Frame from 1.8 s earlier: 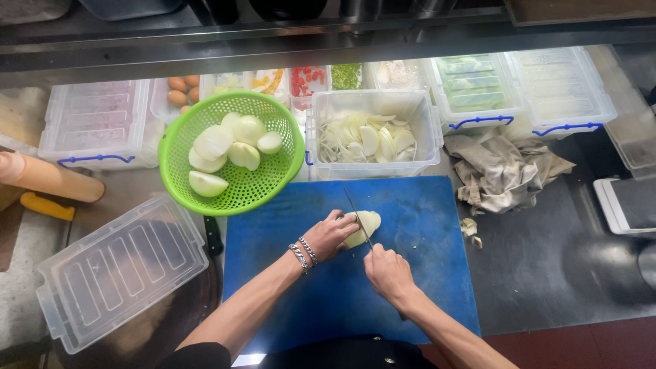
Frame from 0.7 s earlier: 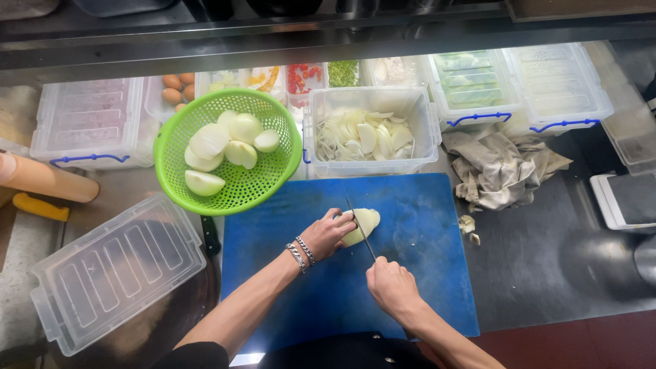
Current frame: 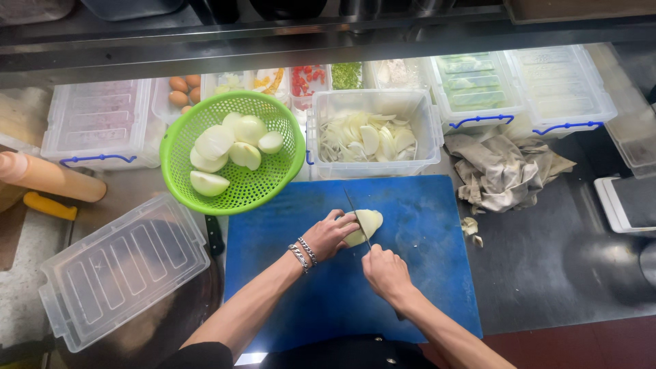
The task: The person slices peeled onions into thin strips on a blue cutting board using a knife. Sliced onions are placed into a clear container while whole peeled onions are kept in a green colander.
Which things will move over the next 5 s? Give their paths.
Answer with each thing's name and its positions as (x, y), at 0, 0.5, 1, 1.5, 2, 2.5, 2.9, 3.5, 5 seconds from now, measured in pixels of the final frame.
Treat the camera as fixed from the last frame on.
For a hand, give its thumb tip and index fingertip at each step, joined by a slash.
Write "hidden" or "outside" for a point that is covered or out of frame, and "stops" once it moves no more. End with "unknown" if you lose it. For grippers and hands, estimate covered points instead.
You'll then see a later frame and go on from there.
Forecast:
right hand: (369, 254)/(375, 262) (368, 251)/(374, 259) (373, 266)/(379, 276) (366, 251)/(372, 256) (376, 268)/(380, 279) (364, 249)/(369, 256) (366, 251)/(373, 259) (373, 265)/(378, 274) (368, 255)/(373, 264)

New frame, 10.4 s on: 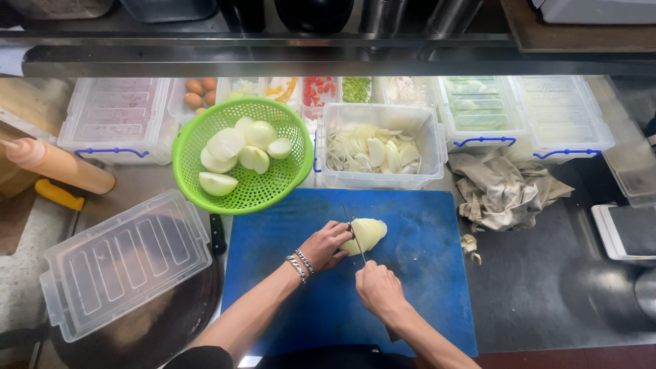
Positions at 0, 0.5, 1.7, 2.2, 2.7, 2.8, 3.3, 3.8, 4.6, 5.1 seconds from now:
peeled onion piece: (363, 235) (363, 234) (362, 233) (363, 233) (361, 234) (362, 234) (362, 233) (363, 234) (363, 233) (348, 241)
right hand: (365, 270)/(368, 282) (360, 260)/(364, 269) (360, 261)/(364, 269) (360, 262)/(363, 272) (360, 260)/(366, 269) (361, 263)/(367, 274) (361, 264)/(365, 275) (363, 266)/(369, 275) (356, 257)/(361, 266) (375, 265)/(378, 279)

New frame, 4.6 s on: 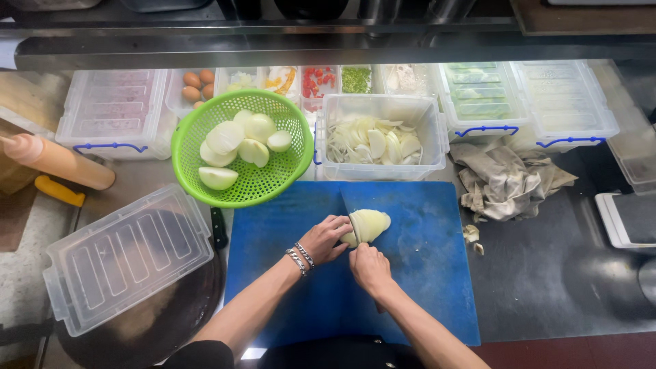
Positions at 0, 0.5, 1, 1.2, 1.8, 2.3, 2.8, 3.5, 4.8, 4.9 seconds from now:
kitchen knife: (354, 228) (367, 231) (375, 232) (376, 229) (369, 240) (369, 240) (366, 235) stops
peeled onion piece: (364, 227) (348, 234) (363, 233) (360, 231) (355, 229) stops
left hand: (347, 245)/(351, 231) (345, 247)/(351, 233) (362, 243)/(367, 229) (359, 228)/(351, 217) (356, 227)/(346, 225) (359, 226)/(349, 224) stops
right hand: (357, 250)/(362, 259) (376, 258)/(379, 271) (382, 259)/(389, 275) (385, 258)/(391, 271) (375, 258)/(381, 267) (378, 268)/(382, 277) (375, 263)/(379, 273) (376, 265)/(381, 275) (371, 261)/(377, 268) (374, 266)/(380, 274)

